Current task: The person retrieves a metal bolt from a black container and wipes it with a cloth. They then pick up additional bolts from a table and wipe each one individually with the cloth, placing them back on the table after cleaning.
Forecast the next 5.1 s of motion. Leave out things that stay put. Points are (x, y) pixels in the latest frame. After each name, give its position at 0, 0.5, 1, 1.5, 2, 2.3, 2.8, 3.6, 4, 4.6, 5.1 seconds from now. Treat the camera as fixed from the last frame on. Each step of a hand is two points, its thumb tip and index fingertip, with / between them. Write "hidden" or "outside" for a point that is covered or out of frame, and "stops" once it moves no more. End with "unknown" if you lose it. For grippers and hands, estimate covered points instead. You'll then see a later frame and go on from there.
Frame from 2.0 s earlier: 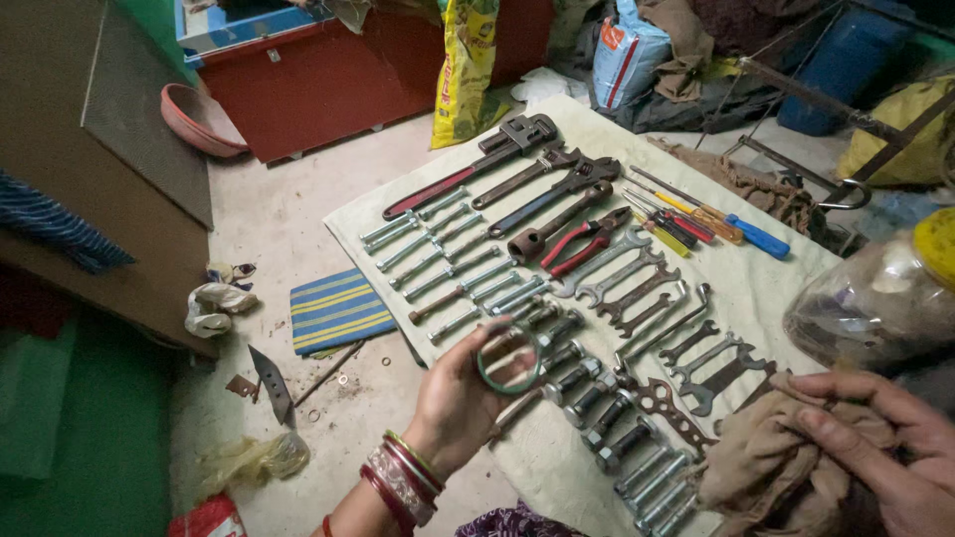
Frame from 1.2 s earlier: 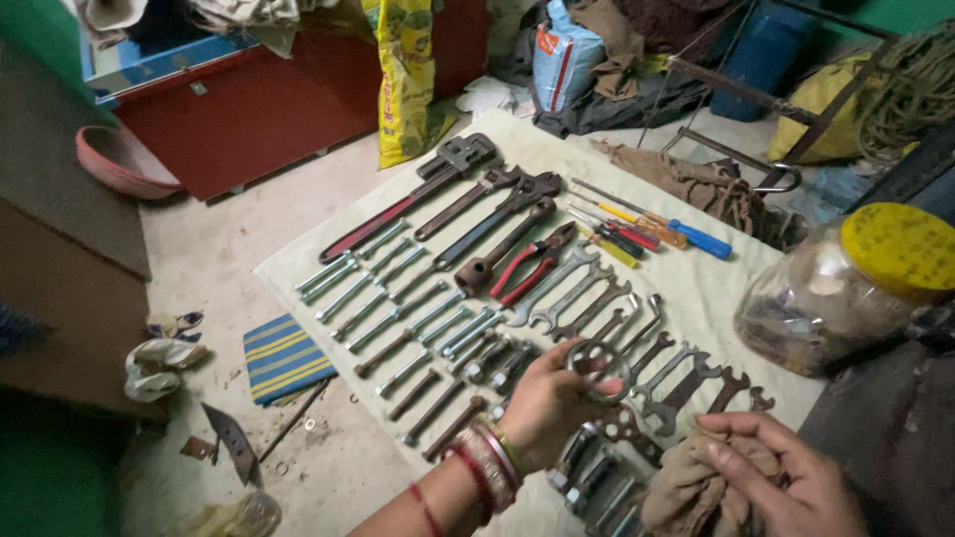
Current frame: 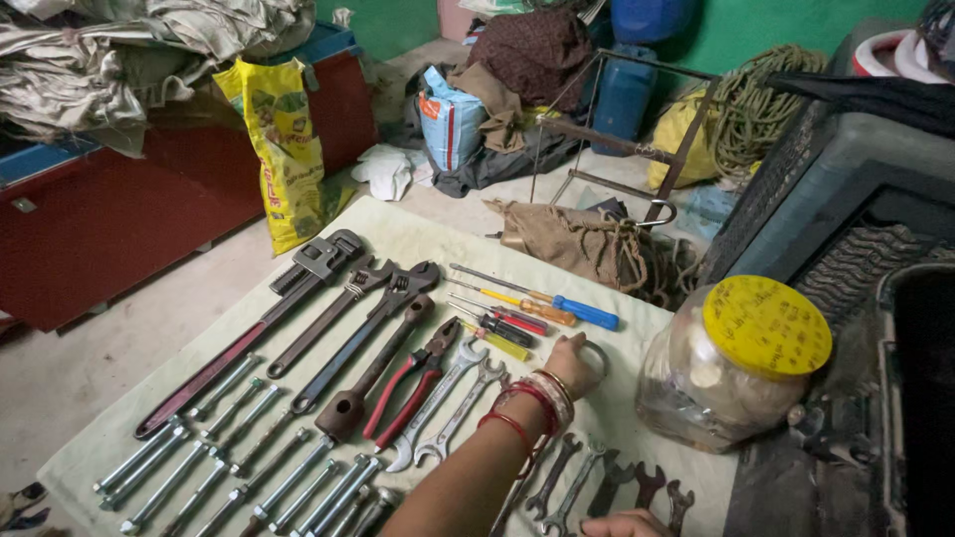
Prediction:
black container with hinged lid: (888, 418) (888, 418) (888, 418) (888, 418) (857, 427) (883, 436) (895, 465) (926, 519) outside outside outside
left hand: (591, 370)/(581, 337) (582, 361)/(582, 341) (616, 536)/(616, 498) outside outside/(808, 518) outside/(821, 501) outside outside outside outside outside
right hand: (580, 536)/(581, 523) outside outside outside outside outside outside outside outside outside outside

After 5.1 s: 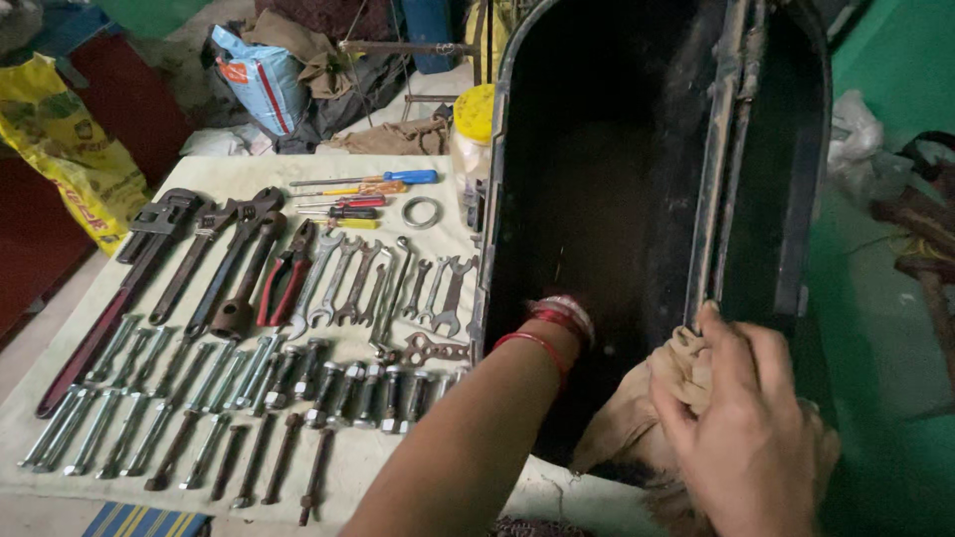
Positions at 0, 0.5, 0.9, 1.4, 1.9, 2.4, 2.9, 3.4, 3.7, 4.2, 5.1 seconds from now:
brown wiping cloth: (645, 418) (641, 414) (645, 407) (640, 398) (646, 393) (687, 311) (703, 247) (656, 173) (477, 221) (352, 292) (363, 281)
black container with hinged lid: (634, 216) (624, 216) (624, 213) (618, 211) (618, 202) (620, 185) (617, 179) (623, 183) stops
dark bolt with silver nut: hidden hidden hidden hidden hidden (606, 190) (601, 155) (523, 141) hidden hidden (279, 222)
left hand: (584, 343)/(581, 329) (584, 363)/(582, 352) (585, 367)/(584, 357) (584, 368)/(585, 359) (591, 343)/(595, 334) (576, 184)/(563, 184) (579, 176)/(569, 174) (500, 176)/(505, 186) (461, 230)/(475, 211) (333, 285)/(356, 285) (262, 250)/(288, 249)
right hand: (659, 363)/(708, 316) (658, 368)/(704, 318) (658, 361)/(704, 312) (652, 360)/(697, 305) (662, 343)/(703, 283) (676, 244)/(703, 192) (674, 190)/(699, 151) (660, 104)/(690, 66) (443, 154)/(470, 117) (323, 243)/(357, 231) (346, 217)/(347, 204)

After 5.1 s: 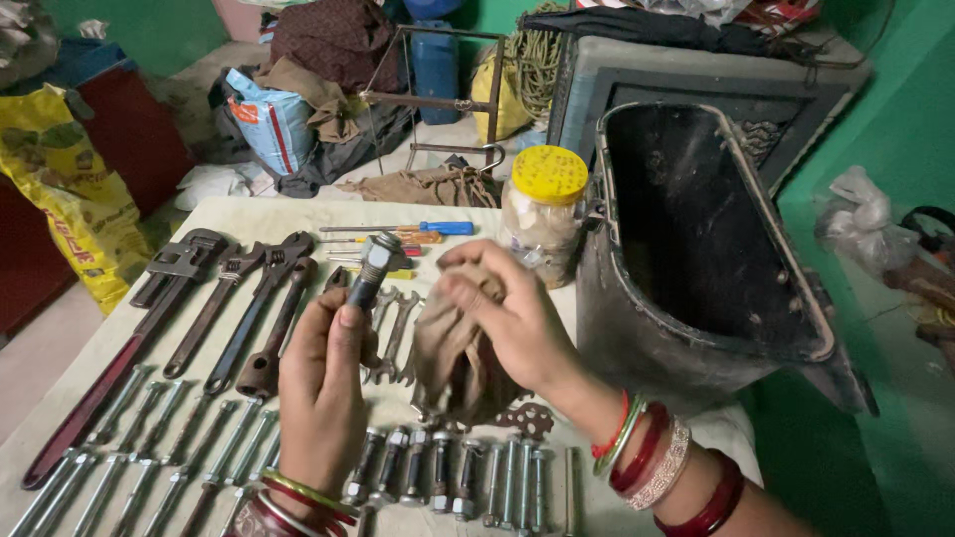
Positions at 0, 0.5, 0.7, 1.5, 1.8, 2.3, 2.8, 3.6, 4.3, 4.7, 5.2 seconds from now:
brown wiping cloth: (455, 346) (415, 288) (412, 292) (434, 277) (443, 333) (444, 333) (458, 323) (489, 313) (504, 382) (507, 375) (368, 320)
dark bolt with silver nut: (367, 280) (406, 246) (418, 251) (416, 303) (418, 273) (424, 275) (429, 291) (420, 316) (435, 318) (443, 320) (376, 323)
left hand: (351, 310)/(370, 308) (396, 290)/(394, 256) (392, 299)/(395, 253) (427, 321)/(414, 269) (425, 320)/(425, 283) (428, 318)/(431, 273) (436, 325)/(430, 272) (401, 354)/(415, 306) (443, 374)/(425, 340) (405, 374)/(397, 330) (337, 286)/(369, 313)
right hand: (448, 281)/(439, 266) (435, 275)/(426, 215) (431, 296)/(418, 237) (433, 272)/(423, 251) (425, 291)/(412, 273) (436, 297)/(424, 272) (448, 282)/(440, 257) (529, 271)/(519, 240) (446, 273)/(448, 275) (437, 265)/(428, 277) (383, 418)/(377, 351)

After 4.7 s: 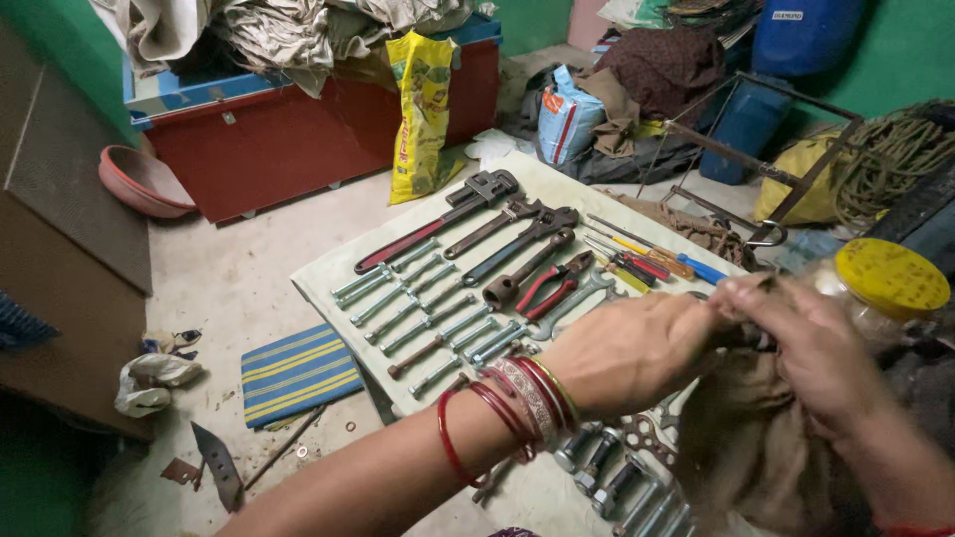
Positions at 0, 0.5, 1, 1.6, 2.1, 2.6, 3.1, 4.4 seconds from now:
brown wiping cloth: (754, 425) (715, 288) (723, 394) (723, 360) (728, 317) (725, 461) (709, 355) (680, 420)
dark bolt with silver nut: (739, 334) (676, 302) (705, 290) (694, 319) (697, 315) (694, 316) (690, 317) (674, 322)
left hand: (702, 352)/(716, 313) (663, 255)/(675, 290) (714, 291)/(689, 298) (685, 301)/(679, 310) (688, 283)/(677, 319) (719, 351)/(674, 330) (685, 273)/(659, 333) (659, 306)/(649, 305)
right hand: (745, 288)/(721, 295) (672, 371)/(706, 317) (755, 313)/(750, 307) (721, 297)/(725, 291) (716, 290)/(733, 287) (715, 327)/(690, 321) (720, 275)/(727, 276) (737, 308)/(695, 316)

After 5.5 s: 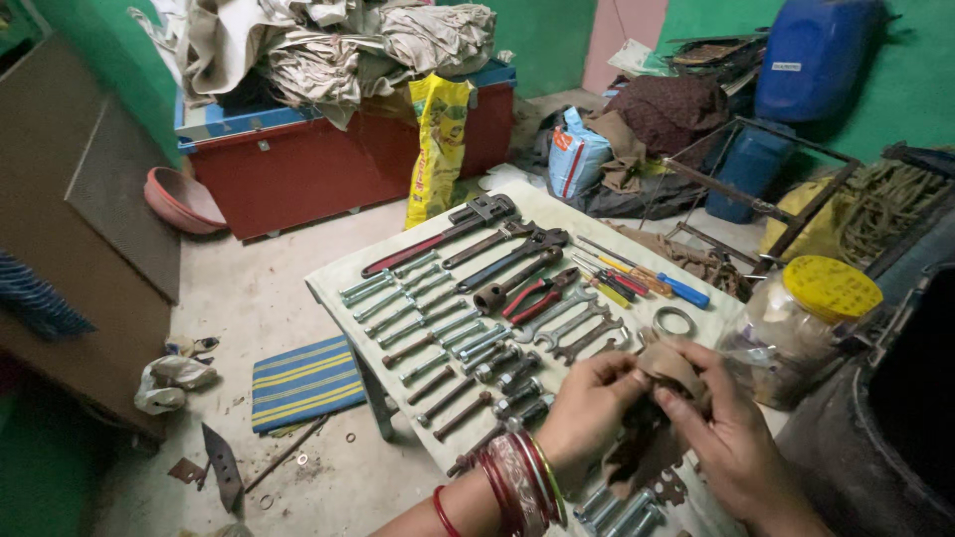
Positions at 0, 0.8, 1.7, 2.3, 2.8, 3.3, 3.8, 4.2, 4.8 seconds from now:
brown wiping cloth: (657, 406) (692, 398) (671, 449) (649, 495) (676, 461) (678, 444) (681, 441) stops
dark bolt with silver nut: hidden hidden (626, 431) (637, 410) (646, 393) (645, 393) (647, 388) (650, 385) (658, 379)
left hand: (650, 375)/(663, 374) (650, 359)/(636, 426) (613, 393)/(595, 447) (645, 401)/(589, 421) (612, 385)/(612, 376) (615, 424)/(616, 378) (591, 365)/(611, 413) (598, 364)/(616, 394) (602, 380)/(608, 397)
right hand: (668, 393)/(671, 349) (660, 420)/(698, 370) (642, 417)/(653, 393) (652, 395)/(633, 393) (686, 384)/(680, 372) (690, 381)/(699, 361) (698, 378)/(709, 358) (702, 377)/(710, 357) (710, 371)/(721, 352)

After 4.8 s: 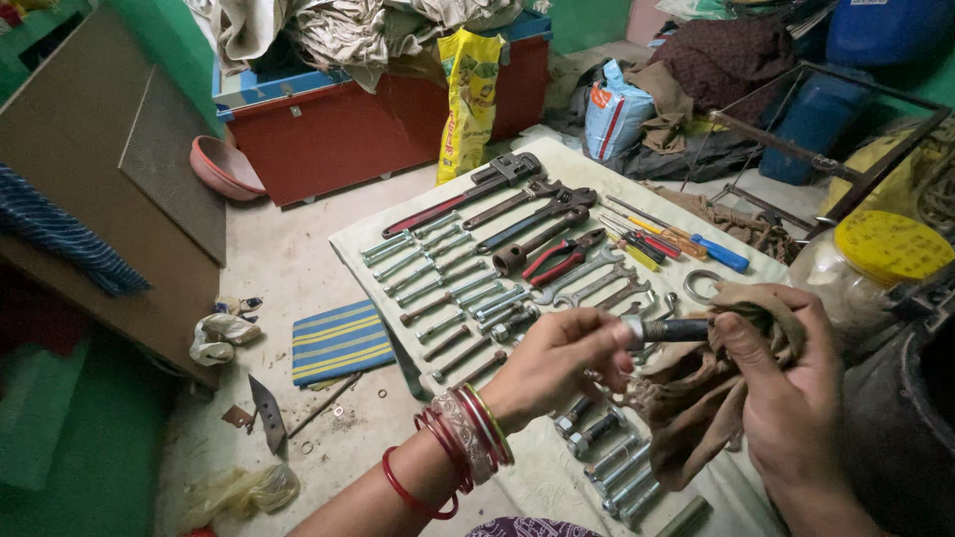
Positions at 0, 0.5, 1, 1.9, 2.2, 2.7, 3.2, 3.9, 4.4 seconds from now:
brown wiping cloth: (698, 391) (694, 393) (699, 393) (697, 396) (691, 415) (688, 412) (694, 409) stops
left hand: (613, 330)/(620, 349) (606, 308)/(622, 341) (602, 332)/(614, 343) (608, 315)/(627, 372) (637, 332)/(653, 374) (670, 360)/(642, 328) (643, 357)/(652, 306) (656, 366)/(661, 315) (655, 365)/(650, 310)
right hand: (730, 321)/(745, 301) (731, 321)/(743, 301) (738, 320)/(753, 299) (750, 311)/(751, 301) (761, 310)/(723, 304) (753, 312)/(728, 304) (757, 314)/(734, 305) (754, 316)/(739, 311) (752, 320)/(743, 308)

